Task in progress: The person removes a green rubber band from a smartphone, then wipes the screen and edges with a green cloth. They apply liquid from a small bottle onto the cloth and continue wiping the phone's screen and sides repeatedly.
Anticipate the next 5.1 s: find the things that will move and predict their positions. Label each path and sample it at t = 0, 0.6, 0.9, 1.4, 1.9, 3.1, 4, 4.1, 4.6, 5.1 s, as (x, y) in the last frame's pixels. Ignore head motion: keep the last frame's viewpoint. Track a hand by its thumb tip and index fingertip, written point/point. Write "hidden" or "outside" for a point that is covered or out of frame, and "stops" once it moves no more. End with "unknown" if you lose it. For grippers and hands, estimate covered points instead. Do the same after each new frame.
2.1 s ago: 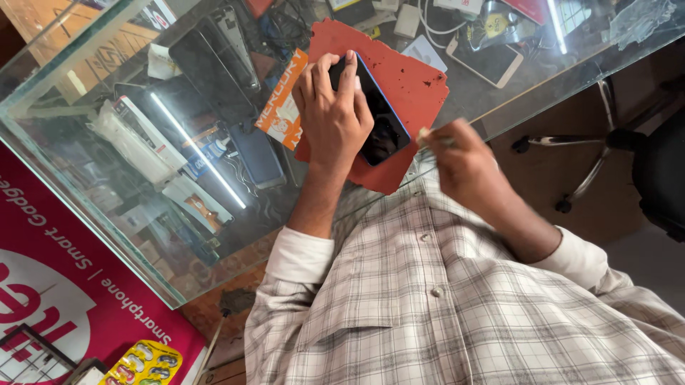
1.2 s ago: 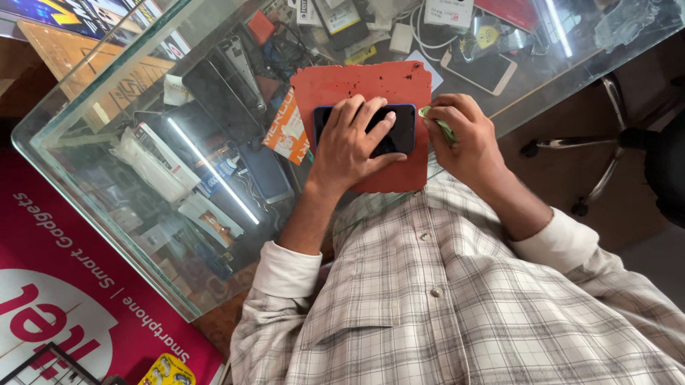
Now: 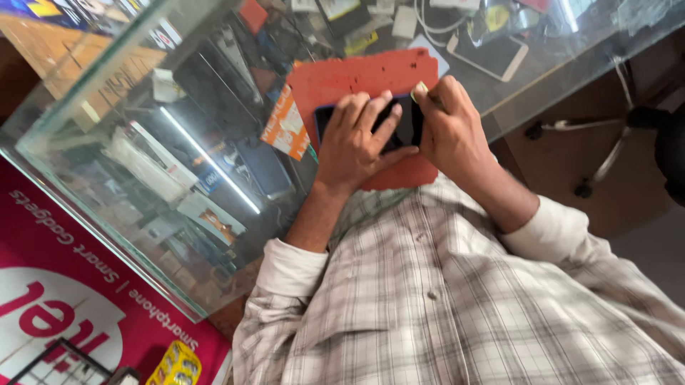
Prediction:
blue-edged black smartphone: (368, 124) (373, 126) (377, 128) (389, 138) (388, 137) (391, 137) (387, 125) (386, 123) (394, 122) (401, 124)
red work mat: (364, 120) (364, 120) (364, 120) (387, 131) (387, 127) (390, 119) (390, 119) (390, 119) (390, 119) (404, 113)
green cloth: (424, 92) (424, 90) (423, 88) (474, 105) (421, 109) (460, 119) (447, 113) (444, 103) (441, 94) (450, 100)
left hand: (415, 150)/(395, 106) (417, 152)/(397, 111) (421, 154)/(400, 111) (447, 145)/(365, 111) (446, 144)/(378, 114) (449, 146)/(378, 108) (443, 155)/(423, 112) (442, 155)/(423, 112) (452, 152)/(430, 112) (458, 156)/(430, 115)
right hand: (427, 131)/(417, 103) (433, 122)/(420, 99) (436, 116)/(420, 97) (452, 112)/(459, 100) (449, 124)/(424, 115) (473, 131)/(445, 119) (458, 126)/(443, 111) (457, 125)/(442, 109) (463, 121)/(439, 98) (476, 117)/(447, 103)

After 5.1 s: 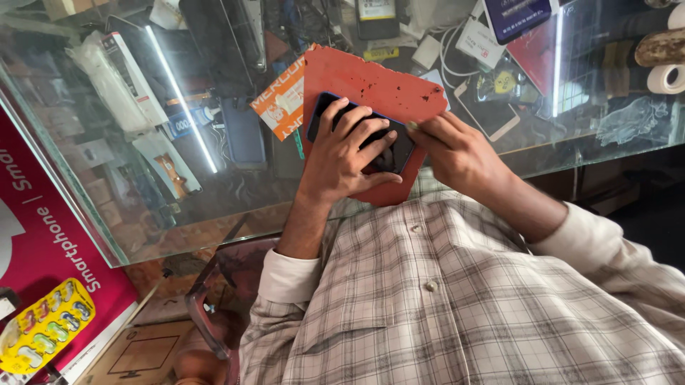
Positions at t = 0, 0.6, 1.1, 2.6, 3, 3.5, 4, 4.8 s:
blue-edged black smartphone: (362, 133) (366, 133) (370, 127) (369, 132) (381, 116) (378, 115) (379, 117) (383, 119)
red work mat: (368, 124) (374, 125) (374, 125) (373, 120) (384, 111) stops
green cloth: (412, 126) (452, 145) (417, 157) (418, 136) (467, 148) (376, 164) (407, 128) (383, 175)
left hand: (403, 181)/(391, 135) (410, 186)/(384, 124) (416, 167)/(341, 107) (412, 174)/(358, 106) (406, 181)/(376, 85) (398, 174)/(327, 92) (399, 178)/(332, 96) (399, 190)/(341, 94)
right hand: (431, 151)/(408, 127) (449, 152)/(437, 136) (428, 157)/(414, 147) (440, 156)/(415, 142) (456, 148)/(457, 124) (399, 166)/(379, 153) (404, 154)/(393, 136) (408, 169)/(396, 161)

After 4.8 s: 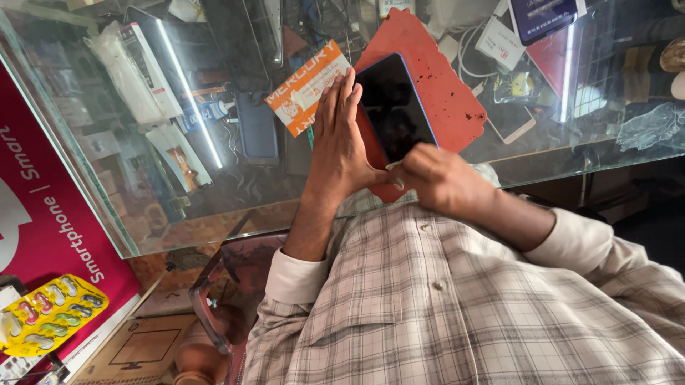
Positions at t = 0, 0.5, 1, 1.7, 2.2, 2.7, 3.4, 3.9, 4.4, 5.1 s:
green cloth: (393, 167) (431, 104) (420, 131) (419, 100) (413, 93) (413, 87) (414, 72) (426, 89) (419, 90) (422, 76)
left hand: (408, 183)/(354, 83) (418, 184)/(357, 82) (431, 147)/(369, 75) (423, 140)/(381, 79) (424, 140)/(383, 79) (425, 140)/(384, 80) stops
right hand: (418, 161)/(406, 153) (431, 135)/(421, 118) (423, 126)/(414, 110) (421, 104)/(412, 84) (420, 101)/(412, 80) (421, 99)/(412, 78) (425, 95)/(412, 74) stops

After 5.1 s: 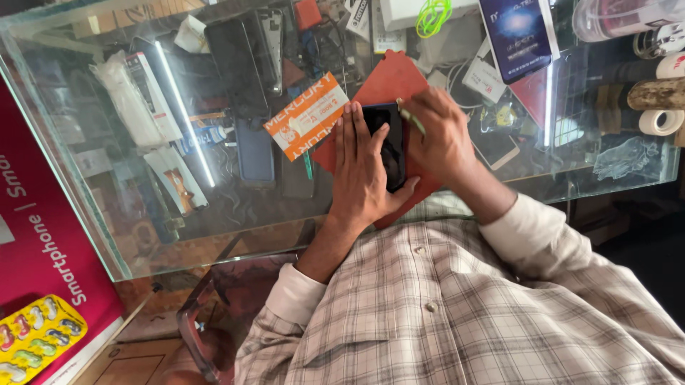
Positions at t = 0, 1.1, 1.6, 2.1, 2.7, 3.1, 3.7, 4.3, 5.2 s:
blue-edged black smartphone: (381, 149) (383, 160) (382, 156) (382, 156) (382, 156) (382, 156) (409, 137) (406, 133) (406, 130)
green cloth: (412, 120) (486, 154) (478, 164) (477, 163) (475, 162) (490, 154) (458, 145) (444, 135) (429, 145)
left hand: (417, 177)/(381, 122) (414, 133)/(411, 112) (418, 105)/(412, 110) (421, 96)/(406, 92) (419, 128)/(373, 75) (437, 192)/(427, 165) (407, 170)/(392, 129) (403, 168)/(392, 138) (403, 166)/(391, 138)
right hand: (417, 136)/(405, 117) (475, 144)/(473, 138) (464, 155)/(463, 147) (464, 155)/(463, 146) (462, 154)/(462, 146) (476, 143)/(476, 137) (454, 152)/(449, 135) (441, 155)/(438, 137) (432, 151)/(433, 153)

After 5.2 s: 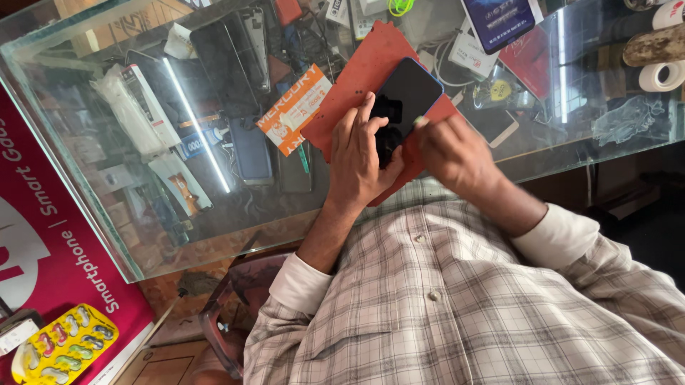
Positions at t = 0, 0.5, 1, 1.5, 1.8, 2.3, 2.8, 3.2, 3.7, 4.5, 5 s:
green cloth: (422, 123) (502, 114) (498, 122) (483, 115) (483, 105) (501, 119) (476, 135) (458, 153) (427, 139) (408, 132) (409, 135)
clear spray bottle: outside outside outside outside outside outside outside outside outside (580, 113) (482, 189)
left hand: (397, 148)/(381, 120) (429, 121)/(420, 106) (422, 112)/(420, 117) (380, 114)/(367, 121) (417, 126)/(409, 114) (417, 119)/(417, 121) (446, 129)/(443, 105) (456, 157)/(457, 131) (418, 133)/(418, 111) (404, 124)/(406, 100) (408, 123)/(410, 100)
right hand: (425, 129)/(426, 130) (489, 105)/(488, 98) (508, 106)/(503, 100) (475, 106)/(474, 100) (473, 95)/(474, 88) (491, 109)/(493, 102) (484, 118)/(478, 107) (466, 135)/(457, 115) outside (634, 97)/outside (452, 185)/(478, 91)

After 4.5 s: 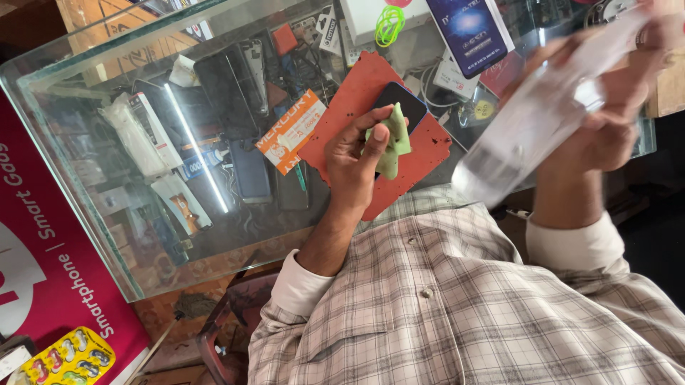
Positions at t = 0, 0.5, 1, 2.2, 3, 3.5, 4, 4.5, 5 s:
green cloth: (393, 140) (393, 143) (407, 139) (412, 141) (413, 140) (385, 150) (403, 158) (405, 166) (419, 112)
clear spray bottle: (541, 115) (458, 186) (449, 183) (452, 171) (451, 159) (584, 29) (583, 6) stops
left hand: (388, 133)/(389, 112) (392, 132)/(393, 111) (405, 134)/(405, 115) (409, 136)/(409, 117) (410, 136)/(409, 117) (389, 147)/(384, 118) (393, 154)/(393, 139) (396, 158)/(391, 141) (383, 180)/(333, 145)
right hand: (586, 101)/(629, 27) (434, 187)/(451, 100) (416, 188)/(425, 116) (418, 164)/(435, 109) (419, 158)/(435, 110) (599, 17)/outside unknown

